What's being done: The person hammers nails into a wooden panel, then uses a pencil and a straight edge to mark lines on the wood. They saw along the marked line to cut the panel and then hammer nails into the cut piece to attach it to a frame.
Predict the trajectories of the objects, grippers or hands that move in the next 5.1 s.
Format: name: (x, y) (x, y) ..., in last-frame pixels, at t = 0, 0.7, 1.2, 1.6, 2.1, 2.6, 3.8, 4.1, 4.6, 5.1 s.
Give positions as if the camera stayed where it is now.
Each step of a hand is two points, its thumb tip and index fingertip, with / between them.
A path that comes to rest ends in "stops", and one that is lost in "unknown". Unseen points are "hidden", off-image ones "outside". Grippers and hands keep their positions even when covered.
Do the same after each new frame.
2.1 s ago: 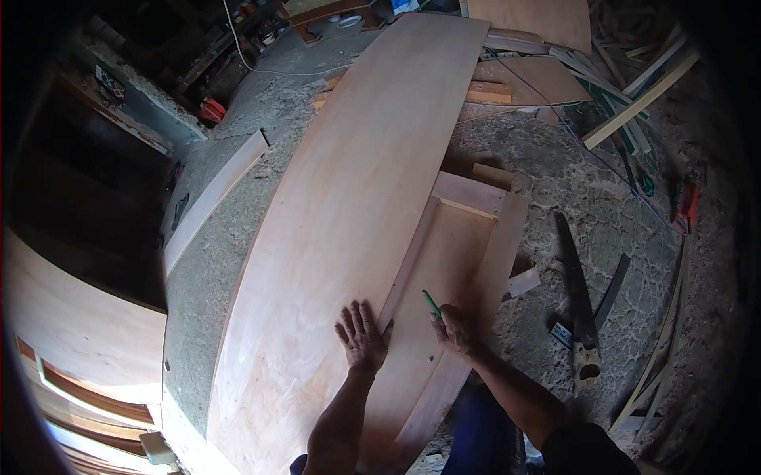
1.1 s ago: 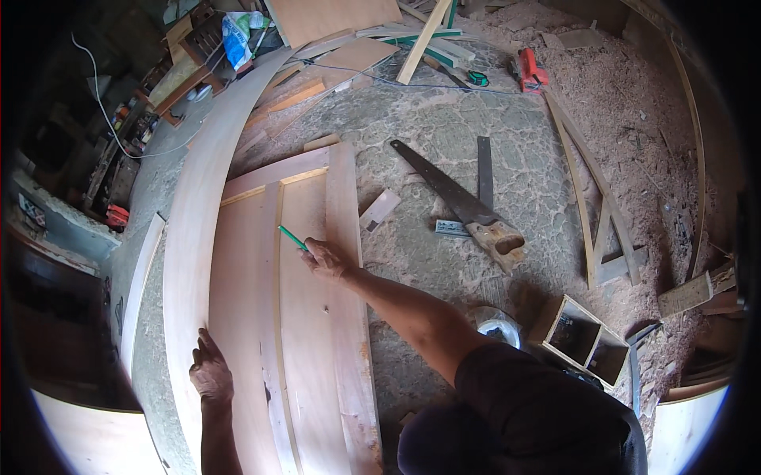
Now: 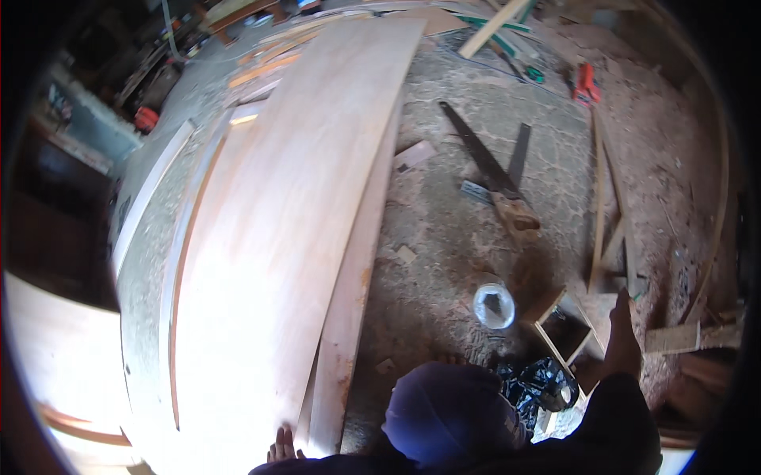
long plywood sheet: (285, 226) (273, 264) (289, 257) stops
green pencil: hidden hidden hidden (660, 267) (625, 253) (440, 290) (413, 281) (413, 282) (378, 241) (220, 231)
large wooden triangle square: (614, 220) (614, 220) (600, 225) (602, 208) (529, 152) (303, 320) (303, 283) (304, 285) (277, 297) (262, 294)
left hand: (293, 451)/(279, 429) (319, 440)/(309, 420) (281, 421)/(269, 400) (239, 370)/(234, 349) (233, 319)/(223, 296) (347, 309)/(308, 293) unknown
right hand: (618, 277)/(619, 283) (610, 270)/(606, 272) (620, 284)/(615, 286) (638, 281)/(638, 263) (604, 266)/(599, 254) (423, 316)/(423, 311) (396, 308)/(392, 300) (397, 307)/(394, 302) (365, 236)/(363, 239) (217, 232)/(218, 228)

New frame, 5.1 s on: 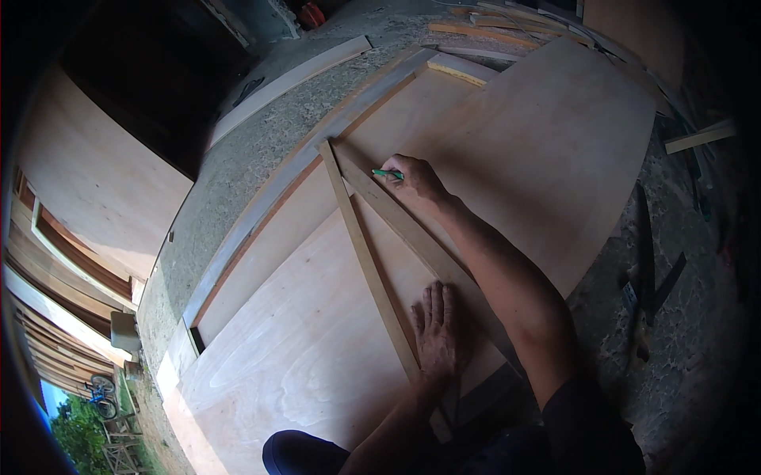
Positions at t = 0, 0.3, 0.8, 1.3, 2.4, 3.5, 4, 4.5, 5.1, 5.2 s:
long plywood sheet: (440, 232) (440, 232) (440, 232) (440, 232) (440, 232) (413, 228) (340, 295) (395, 251) (290, 170) (304, 179)
green pencil: (388, 175) (381, 175) (409, 206) (553, 328) (687, 362) (689, 329) hidden hidden hidden hidden
large wooden triangle square: (416, 285) (409, 284) (416, 286) (433, 301) (670, 319) (684, 346) (681, 351) (678, 357) stops
left hand: (460, 325)/(443, 287) (463, 324)/(441, 289) (460, 324)/(439, 288) (456, 317)/(439, 281) (544, 343)/(541, 296) (475, 353)/(507, 306) (446, 398)/(456, 372) (301, 461)/(321, 454) (232, 443)/(244, 432) (245, 445)/(254, 437)
right hand: (384, 174)/(386, 170) (378, 176)/(379, 174) (413, 210)/(414, 208) (553, 360)/(552, 346) (658, 366)/(676, 360) (672, 342)/(684, 329) (527, 303)/(513, 288) (517, 293)/(502, 279) (328, 291)/(316, 280) (324, 288)/(318, 282)

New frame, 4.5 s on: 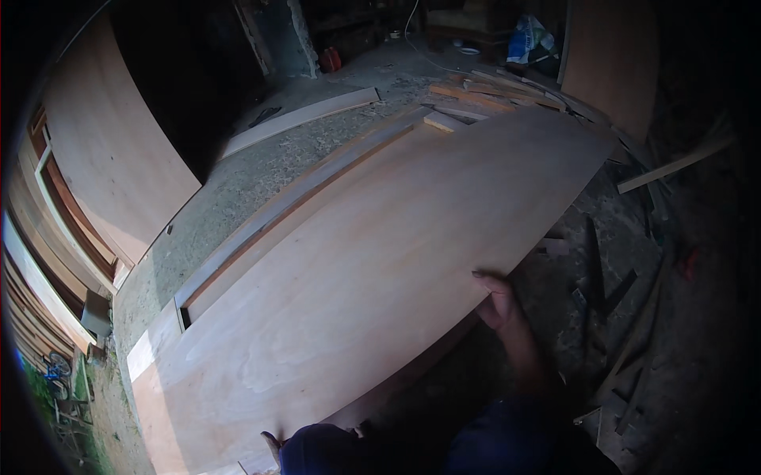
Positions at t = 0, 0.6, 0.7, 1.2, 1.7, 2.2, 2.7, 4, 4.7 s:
long plywood sheet: (380, 267) (303, 188) (312, 198) (344, 219) stops
green pencil: hidden hidden hidden (476, 301) (568, 362) hidden hidden hidden hidden
orange-brown wooden beam: (473, 97) (473, 97) (473, 97) (473, 97) (473, 97) (473, 97) (473, 97) (510, 108) (504, 108)
left hand: (274, 443)/(296, 440) (202, 423)/(215, 416) (215, 428)/(224, 425) (290, 392)/(294, 396) (368, 304)/(357, 293) (479, 241)/(476, 221) (486, 193)/(489, 171) (483, 211)/(486, 197) (484, 217)/(483, 208)
right hand: (478, 274)/(467, 266) (354, 237)/(342, 235) (344, 246)/(335, 248) (488, 323)/(477, 307) (576, 379)/(576, 358) (542, 308)/(547, 291) (530, 291)/(537, 274) (562, 147)/(563, 139) (570, 143)/(574, 127)

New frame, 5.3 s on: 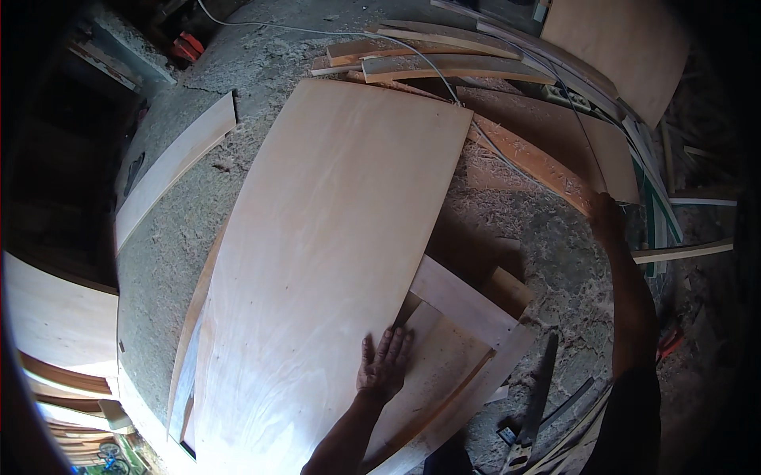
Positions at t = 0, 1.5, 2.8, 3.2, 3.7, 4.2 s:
long plywood sheet: (309, 297) (217, 402) (274, 397) (262, 407) stops
orange-brown wooden beam: (487, 133) (486, 456) (186, 352) stops
hand saw with wooden handle: (535, 404) (535, 404) (535, 404) (525, 386) (529, 446) (308, 448)
left hand: (402, 360)/(408, 334) outside/(244, 474) (322, 470)/(340, 471) (275, 463)/(286, 455) (244, 423)/(241, 413) (245, 397)/(225, 388)
right hand: (593, 218)/(599, 198) outside (431, 459)/(437, 445) (502, 439)/(519, 427) outside/(528, 463) outside

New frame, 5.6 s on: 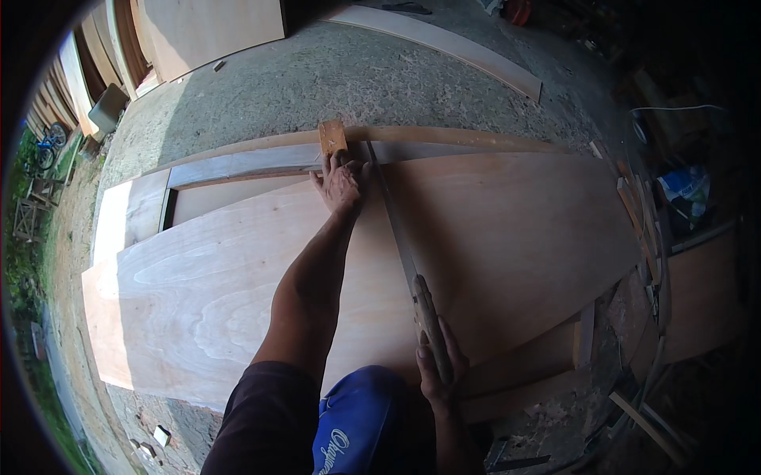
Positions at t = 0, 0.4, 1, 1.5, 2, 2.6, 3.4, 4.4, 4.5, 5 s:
hand saw with wooden handle: (410, 261) (412, 262) (415, 266) (414, 266) (411, 258) (409, 252) (418, 271) (421, 291) (428, 335) (439, 359)
left hand: (370, 167)/(360, 165) (370, 167)/(360, 165) (370, 167)/(359, 165) (365, 167)/(357, 164) (355, 179)/(348, 164) (367, 235)/(349, 210) (371, 236)/(353, 211) unknown
right hand: (422, 351)/(440, 320) (425, 352)/(443, 320) (430, 350)/(446, 320) (428, 350)/(442, 321) (427, 340)/(441, 310) (422, 322)/(434, 297) (431, 343)/(441, 317) (430, 355)/(436, 329) (440, 392)/(447, 364) (449, 423)/(454, 394)

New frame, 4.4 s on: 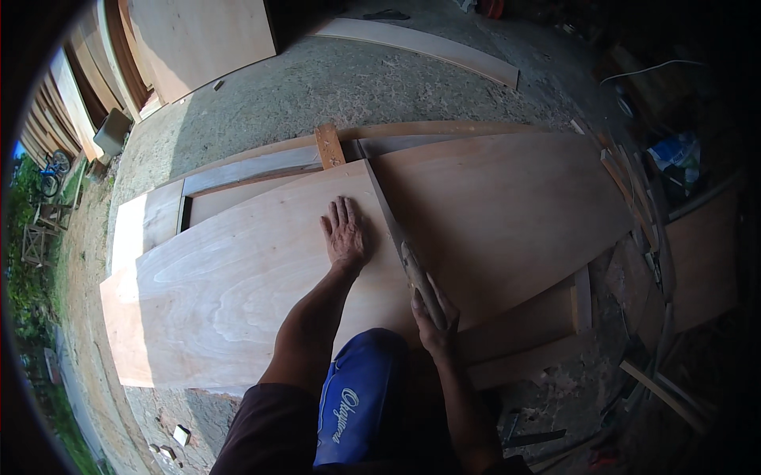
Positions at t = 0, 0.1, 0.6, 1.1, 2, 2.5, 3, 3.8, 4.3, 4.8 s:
hand saw with wooden handle: (402, 243) (411, 279) (426, 304) (431, 320) (433, 338) (439, 350) (434, 352) (435, 349) (436, 364) (439, 374)
right hand: (424, 314)/(428, 291) (435, 347)/(440, 320) (448, 378)/(451, 351) (454, 388)/(452, 361) (452, 411)/(461, 383) (456, 415)/(462, 389) (462, 422)/(462, 403) (452, 424)/(464, 401) (457, 441)/(464, 421) (458, 447)/(463, 428)

